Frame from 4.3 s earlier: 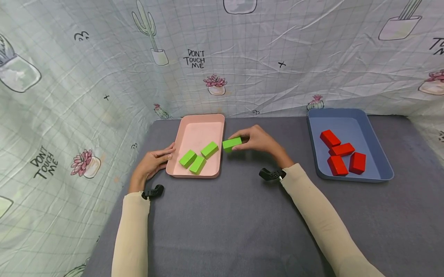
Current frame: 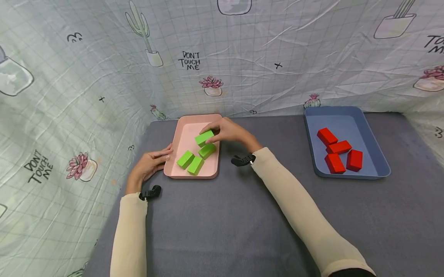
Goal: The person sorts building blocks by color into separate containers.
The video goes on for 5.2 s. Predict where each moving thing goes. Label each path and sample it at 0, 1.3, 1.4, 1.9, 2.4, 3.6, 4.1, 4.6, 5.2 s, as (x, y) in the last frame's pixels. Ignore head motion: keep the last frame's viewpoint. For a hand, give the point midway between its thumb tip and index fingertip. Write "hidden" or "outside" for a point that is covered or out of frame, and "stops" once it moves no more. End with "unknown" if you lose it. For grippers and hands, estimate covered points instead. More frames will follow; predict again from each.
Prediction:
green rectangular block: (205, 138) (199, 136) (199, 136) (199, 138) (200, 136) (201, 139) (196, 141) (200, 146) (200, 146)
right hand: (202, 139) (198, 135) (198, 135) (199, 136) (200, 135) (201, 137) (196, 140) (194, 141) (215, 139)

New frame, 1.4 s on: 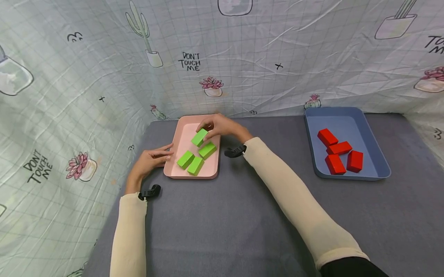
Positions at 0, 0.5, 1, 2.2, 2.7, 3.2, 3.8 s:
green rectangular block: (200, 137) (200, 139) (201, 137) (201, 139) (197, 142) (200, 147) (200, 147)
right hand: (199, 136) (199, 137) (200, 136) (201, 138) (196, 141) (195, 141) (215, 140)

